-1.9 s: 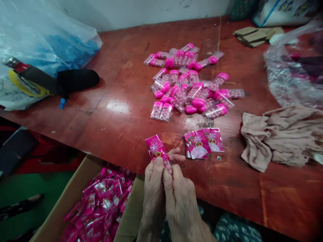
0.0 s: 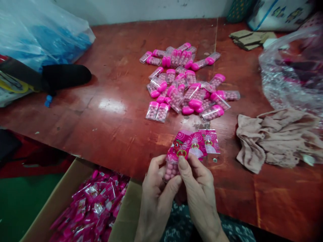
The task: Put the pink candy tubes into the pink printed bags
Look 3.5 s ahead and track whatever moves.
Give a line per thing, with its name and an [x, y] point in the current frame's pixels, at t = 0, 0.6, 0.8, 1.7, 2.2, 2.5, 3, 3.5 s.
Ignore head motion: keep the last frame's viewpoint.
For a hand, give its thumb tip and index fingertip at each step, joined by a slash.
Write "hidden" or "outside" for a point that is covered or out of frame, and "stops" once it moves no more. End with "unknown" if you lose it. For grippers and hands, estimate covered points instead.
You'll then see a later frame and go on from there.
pink-capped candy tube: [172, 167] [178, 172] [177, 170] [171, 165] [171, 161] [169, 160] [162, 180] [160, 180]
pink printed bag: [180, 147] [178, 145] [177, 145] [168, 145] [163, 145] [165, 143] [163, 157] [153, 161]
left hand: [180, 177]/[174, 159] [166, 166]/[171, 160] [166, 165]/[171, 163] [160, 164]/[165, 169] [161, 166]/[165, 169] [170, 168]/[167, 153] [158, 174]/[158, 173] [155, 171]/[160, 171]
right hand: [179, 158]/[176, 163] [180, 154]/[172, 162] [179, 153]/[173, 164] [168, 164]/[162, 162] [166, 164]/[164, 155] [166, 162]/[164, 156] [165, 175]/[159, 173] [159, 190]/[160, 174]

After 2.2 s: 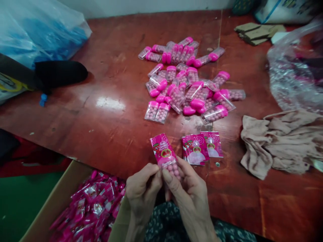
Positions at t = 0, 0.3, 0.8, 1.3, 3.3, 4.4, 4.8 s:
pink-capped candy tube: [171, 167] [169, 166] [161, 189] [159, 191] hidden hidden hidden
pink printed bag: [163, 150] [165, 147] [162, 164] [152, 169] hidden hidden hidden
crumpled beige cloth: [282, 141] [282, 141] [282, 141] [282, 141] [282, 141] [282, 155] [287, 155]
left hand: [160, 172]/[165, 175] [171, 176]/[167, 159] [158, 183]/[157, 181] [153, 181]/[160, 180] [192, 154]/[191, 143] [255, 164]/[245, 175] [190, 152]/[187, 147]
right hand: [166, 171]/[164, 160] [166, 169]/[164, 161] [165, 184]/[158, 181] [158, 202]/[159, 183] [204, 157]/[206, 153] [318, 177]/[304, 171] [202, 149]/[203, 154]

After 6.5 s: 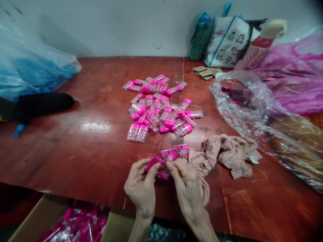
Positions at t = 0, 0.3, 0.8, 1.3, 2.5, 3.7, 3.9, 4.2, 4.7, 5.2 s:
pink printed bag: [158, 167] [161, 171] [130, 172] [128, 169] [116, 171] [140, 161] [140, 160] [141, 158] [143, 159] [144, 157]
pink-capped candy tube: [184, 130] [184, 130] [175, 145] [161, 166] [141, 184] [156, 176] [156, 176] [155, 174] [155, 176] [155, 170]
left hand: [156, 163]/[149, 161] [157, 166]/[155, 167] [118, 162]/[119, 164] [120, 159]/[119, 161] [125, 165]/[128, 165] [146, 171]/[150, 164] [147, 169]/[151, 163] [145, 168]/[154, 162] [153, 164]/[156, 166] [152, 166]/[156, 166]
right hand: [169, 162]/[168, 175] [167, 165]/[164, 170] unknown

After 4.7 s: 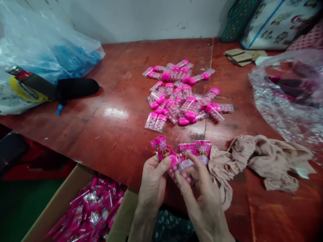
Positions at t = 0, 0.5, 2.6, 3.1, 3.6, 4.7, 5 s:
pink printed bag: [188, 153] [188, 153] [188, 153] [188, 153] [186, 155] [186, 159] [181, 158]
right hand: [183, 175]/[187, 153] [181, 172]/[187, 154] [217, 184]/[219, 163] [241, 166]/[229, 169] [199, 166]/[196, 162] [198, 163]/[196, 174] [189, 166]/[186, 175]

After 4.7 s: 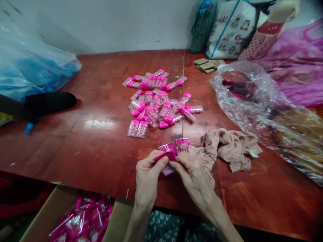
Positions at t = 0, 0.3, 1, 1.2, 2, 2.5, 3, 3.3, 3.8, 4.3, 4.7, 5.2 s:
pink printed bag: [166, 159] [162, 159] [156, 162] [159, 162] [153, 165] [137, 158] [142, 156] [143, 157] [146, 150] [147, 147] stops
pink-capped candy tube: [188, 115] [188, 115] [188, 115] [188, 115] [188, 115] [189, 116] [163, 158] [161, 167] [163, 162] [163, 163] [162, 163] [159, 162]
left hand: [168, 158]/[171, 155] [164, 157]/[162, 159] [159, 156]/[156, 157] [160, 158]/[151, 149] [148, 156]/[145, 158] [126, 151]/[125, 151] [130, 151]/[128, 153] [136, 151]/[134, 152] [143, 148]/[144, 146] [151, 152]/[155, 152] [149, 152]/[158, 152] [148, 152]/[154, 153]
right hand: [173, 161]/[172, 170] [166, 165]/[165, 173] [166, 163]/[163, 175] [168, 160]/[168, 175] [168, 160]/[170, 170] [186, 120]/[187, 120] [162, 160]/[159, 160] [160, 168]/[158, 164] [163, 168]/[161, 158] [165, 174]/[163, 156] [164, 174]/[164, 156] [164, 174]/[166, 153]

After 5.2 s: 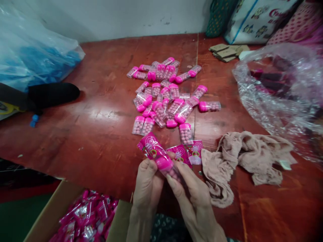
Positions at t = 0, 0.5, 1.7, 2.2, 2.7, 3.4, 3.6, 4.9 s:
pink printed bag: [152, 148] [160, 148] [158, 150] [139, 169] [145, 183] [151, 162] [154, 163] [169, 156]
pink-capped candy tube: [169, 169] [173, 164] [165, 172] [149, 193] [155, 204] [160, 186] [162, 187] [165, 177]
left hand: [156, 159]/[164, 158] [165, 163]/[169, 155] unknown
right hand: [175, 184]/[178, 160] [176, 177]/[174, 160] [168, 186]/[164, 175] [153, 208]/[152, 198] [160, 219]/[162, 196] [159, 198]/[155, 191] [159, 196]/[154, 191] [173, 168]/[168, 176]

